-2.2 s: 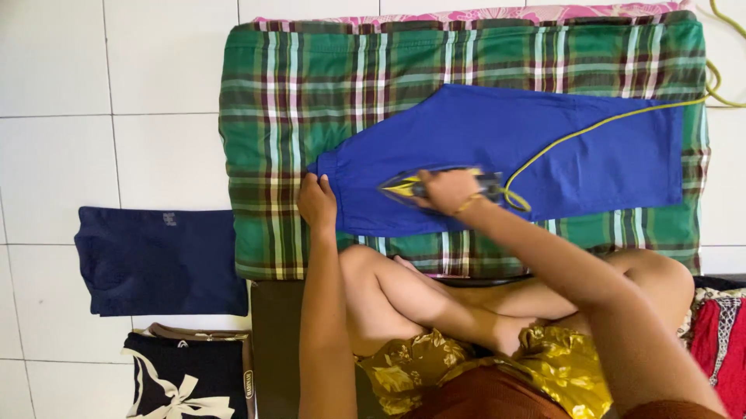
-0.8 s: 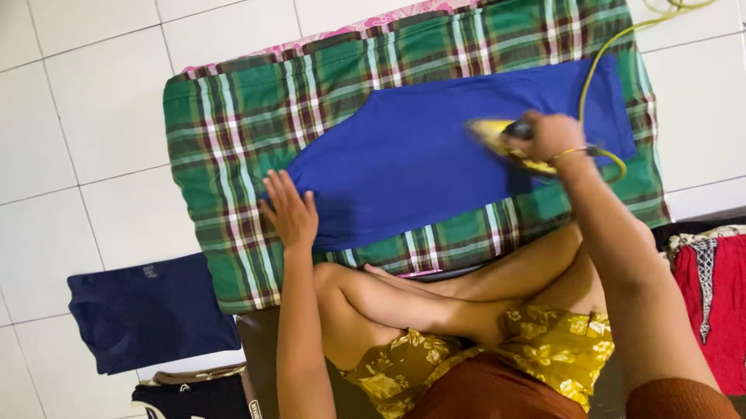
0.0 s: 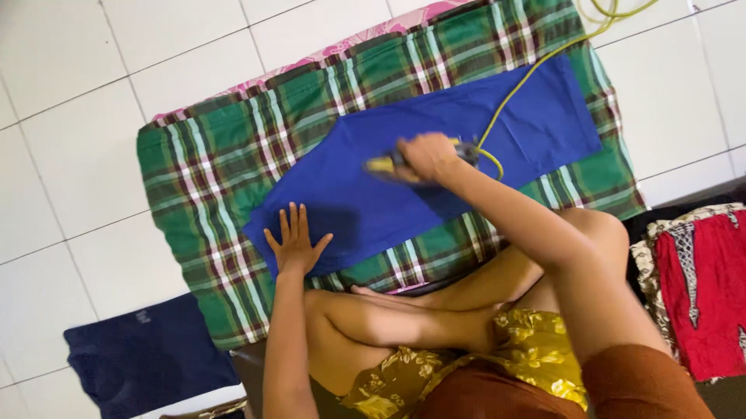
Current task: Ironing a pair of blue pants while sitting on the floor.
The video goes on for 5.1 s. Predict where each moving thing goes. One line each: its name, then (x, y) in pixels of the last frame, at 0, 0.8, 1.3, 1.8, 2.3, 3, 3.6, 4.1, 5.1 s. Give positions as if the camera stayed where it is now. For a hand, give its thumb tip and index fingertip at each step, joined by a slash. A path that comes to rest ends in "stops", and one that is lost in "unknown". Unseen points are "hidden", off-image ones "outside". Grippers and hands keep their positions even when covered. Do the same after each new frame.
yellow and black iron: (420, 162) (499, 141) (450, 108) (575, 120) (486, 113) (440, 108) (522, 86) (484, 103) (573, 119)
right hand: (395, 169)/(408, 151) (479, 145)/(496, 125) (425, 95)/(451, 84) (562, 104)/(593, 100) (461, 126)/(477, 107) (420, 125)/(427, 99) (487, 89)/(508, 72) (454, 112)/(477, 98) (549, 116)/(574, 106)

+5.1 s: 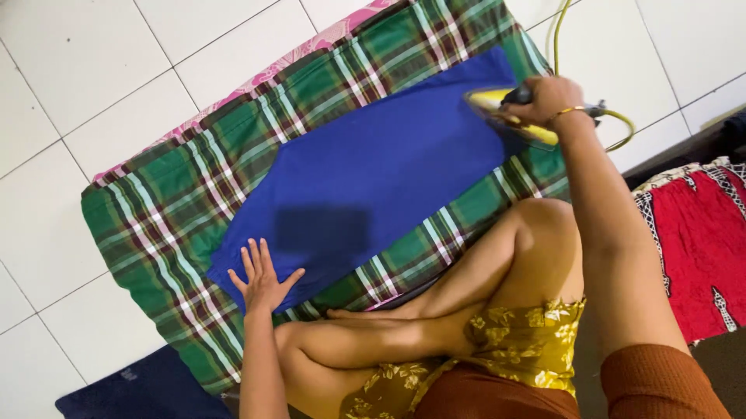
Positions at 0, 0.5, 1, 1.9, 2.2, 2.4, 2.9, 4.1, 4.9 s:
yellow and black iron: (527, 112) (380, 227) (528, 127) (338, 230) (411, 196) (385, 217) (322, 243) (355, 230) (311, 249)
left hand: (305, 272)/(260, 238) (303, 272)/(257, 239) (303, 275)/(259, 240) (254, 274)/(238, 274) (256, 274)/(233, 276) (255, 274)/(239, 277) (252, 275)/(237, 276) (248, 276)/(230, 277) (243, 275)/(230, 274)
right hand: (502, 112)/(526, 98) (361, 260)/(361, 238) (509, 155)/(517, 126) (315, 254)/(324, 227) (401, 226)/(400, 196) (372, 246)/(373, 215) (307, 266)/(311, 238) (333, 254)/(345, 226) (293, 272)/(299, 250)

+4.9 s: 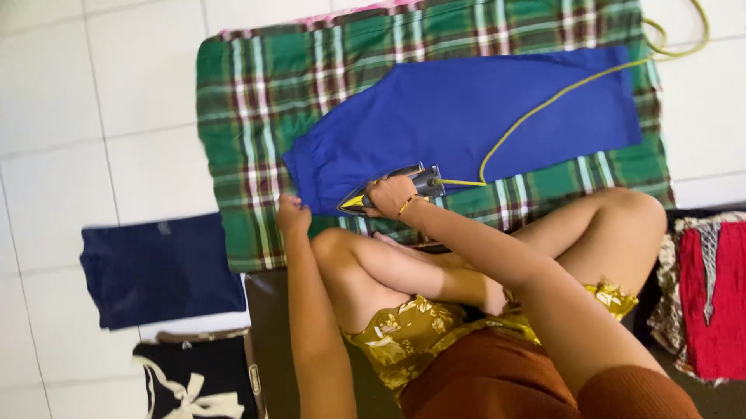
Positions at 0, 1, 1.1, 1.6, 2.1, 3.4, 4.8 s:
yellow and black iron: (390, 193) (523, 159) (481, 165) (544, 134) (658, 139) (633, 84) (671, 157)
blue pants: (460, 128) (460, 128) (460, 128) (460, 128) (460, 128) (460, 128) (502, 140)
left hand: (305, 205)/(295, 199) (323, 200)/(310, 201) (325, 204)/(318, 203) (317, 206)/(301, 205) (362, 160)/(351, 140) (494, 114)/(481, 87) (607, 151)/(614, 144)
right hand: (366, 207)/(379, 190) (492, 175)/(508, 154) (450, 184)/(461, 162) (519, 121)/(544, 116) (655, 112)/(678, 128) (609, 69)/(632, 71) (674, 135)/(693, 153)

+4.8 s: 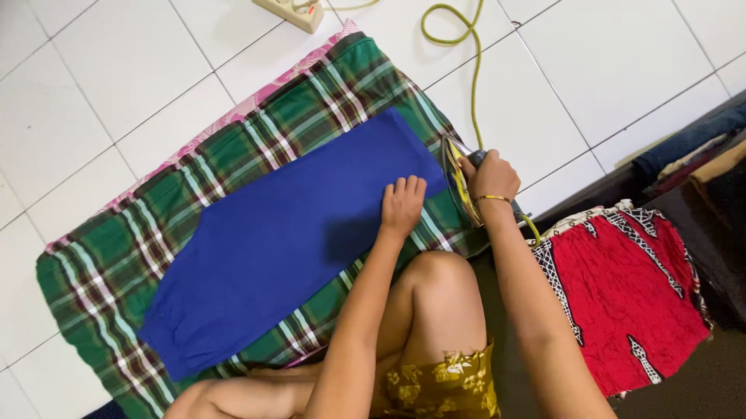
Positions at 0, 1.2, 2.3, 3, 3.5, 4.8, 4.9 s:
yellow and black iron: (469, 180) (481, 186) (318, 199) (328, 226) (329, 233) (316, 192) (314, 199)
blue pants: (297, 239) (252, 272) (238, 282) (229, 286) stops
left hand: (415, 192)/(416, 185) (282, 252)/(282, 253) (254, 264)/(243, 261) (301, 176)/(295, 182) (312, 177)/(302, 165) (249, 234)/(242, 240) (252, 234)/(246, 239)
right hand: (459, 160)/(487, 168) (468, 163)/(499, 169) (293, 204)/(314, 184) (316, 260)/(322, 231) (315, 267)/(323, 243) (294, 197)/(317, 179) (291, 205)/(310, 185)

